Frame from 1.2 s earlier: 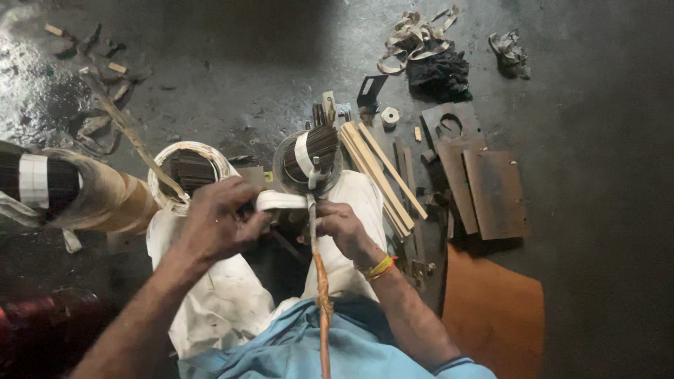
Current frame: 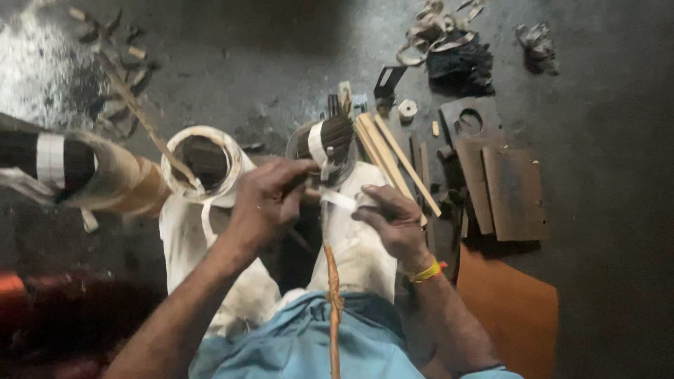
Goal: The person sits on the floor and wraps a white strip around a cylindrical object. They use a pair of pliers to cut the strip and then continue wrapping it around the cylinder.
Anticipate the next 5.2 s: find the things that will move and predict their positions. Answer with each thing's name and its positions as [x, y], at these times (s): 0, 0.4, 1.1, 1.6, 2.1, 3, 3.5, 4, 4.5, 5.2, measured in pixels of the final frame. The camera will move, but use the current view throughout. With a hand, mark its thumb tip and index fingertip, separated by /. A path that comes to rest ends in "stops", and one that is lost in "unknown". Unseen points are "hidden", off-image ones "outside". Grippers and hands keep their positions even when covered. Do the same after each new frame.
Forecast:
white cloth tape strip: [341, 201] [315, 213] [326, 196] [322, 219] [319, 208] [315, 212] [346, 218] [329, 224] [288, 226] [324, 225]
left hand: [310, 188]/[318, 169] [316, 225]/[310, 208] [327, 203]/[334, 188] [327, 232]/[323, 211] [313, 224]/[306, 203] [315, 230]/[309, 209] [338, 230]/[334, 213] [343, 244]/[332, 219] [287, 244]/[284, 225] [342, 241]/[328, 208]
right hand: [359, 213]/[361, 188] [318, 230]/[314, 215] [327, 215]/[332, 160] [330, 239]/[330, 215] [330, 227]/[342, 177] [327, 240]/[324, 218] [337, 225]/[342, 196] [339, 234]/[334, 215] [344, 243]/[345, 201] [340, 239]/[334, 226]

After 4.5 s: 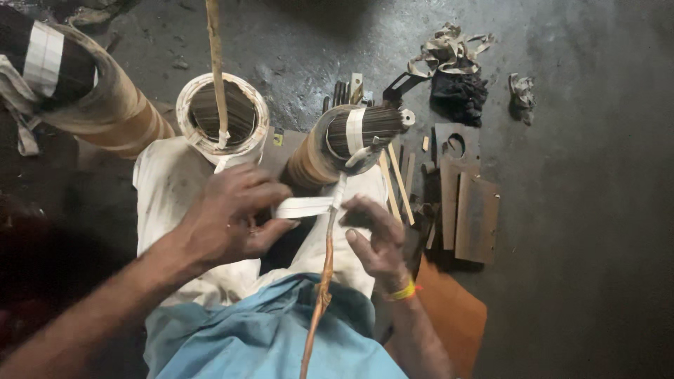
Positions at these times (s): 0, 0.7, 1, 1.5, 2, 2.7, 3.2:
white cloth tape strip: [299, 207] [325, 214] [322, 210] [338, 216] [336, 227] [304, 219] [361, 221]
left hand: [294, 226]/[295, 205] [343, 234]/[335, 199] [327, 231]/[323, 213] [331, 235]/[333, 206] [352, 243]/[345, 209] [300, 233]/[303, 213] [365, 234]/[389, 147]
right hand: [343, 237]/[356, 196] [336, 232]/[332, 218] [323, 236]/[324, 208] [343, 240]/[367, 193] [352, 241]/[361, 222] [342, 245]/[343, 206] [356, 239]/[379, 201]

